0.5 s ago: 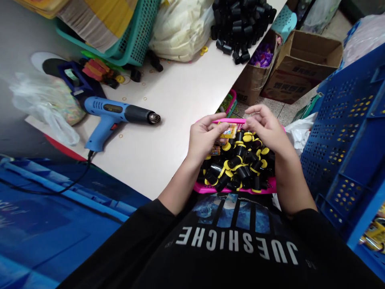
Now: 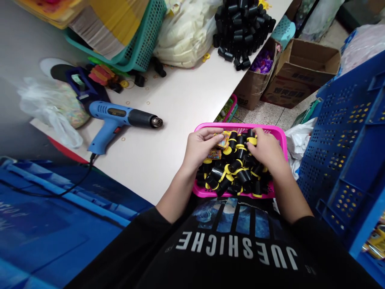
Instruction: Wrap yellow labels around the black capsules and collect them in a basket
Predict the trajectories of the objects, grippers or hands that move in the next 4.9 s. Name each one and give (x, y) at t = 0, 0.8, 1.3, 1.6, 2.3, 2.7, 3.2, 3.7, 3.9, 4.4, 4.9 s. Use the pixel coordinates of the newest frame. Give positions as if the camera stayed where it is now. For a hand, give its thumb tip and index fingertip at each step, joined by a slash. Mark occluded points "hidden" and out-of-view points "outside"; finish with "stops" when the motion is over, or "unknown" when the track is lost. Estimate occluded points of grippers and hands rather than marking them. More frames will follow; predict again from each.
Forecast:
yellow printed label sleeve: (222, 141) (232, 144) (234, 142) (230, 145) (234, 153) (246, 154) (246, 154) (246, 154) (246, 154) hidden hidden
black capsule with yellow cap: (251, 140) (254, 138) (247, 142) (240, 145) (237, 153) (247, 153) (247, 153) (247, 153) (247, 153) hidden hidden
black capsule with yellow cap: hidden hidden hidden hidden hidden (256, 146) (286, 147) hidden hidden hidden hidden
left hand: (225, 136)/(223, 129) (234, 141)/(231, 132) (234, 141)/(233, 134) (242, 151)/(239, 138) (233, 155)/(236, 149) (222, 143)/(226, 139) (230, 146)/(230, 131) (222, 135)/(223, 126) (204, 131)/(200, 120) (212, 156)/(213, 152) (210, 182)/(215, 170)
right hand: (248, 142)/(251, 132) (256, 141)/(254, 131) (246, 147)/(245, 136) (246, 146)/(238, 131) (263, 139)/(262, 139) (255, 150)/(253, 142) (286, 150)/(288, 139) (264, 139)/(257, 135) (223, 141)/(218, 137) (222, 167)/(221, 159) (223, 165)/(217, 154)

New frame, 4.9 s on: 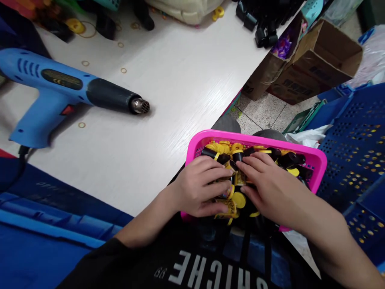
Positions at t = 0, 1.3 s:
left hand: (228, 209)/(231, 190) (246, 166)/(242, 160)
right hand: (243, 183)/(233, 166) (254, 186)/(253, 165)

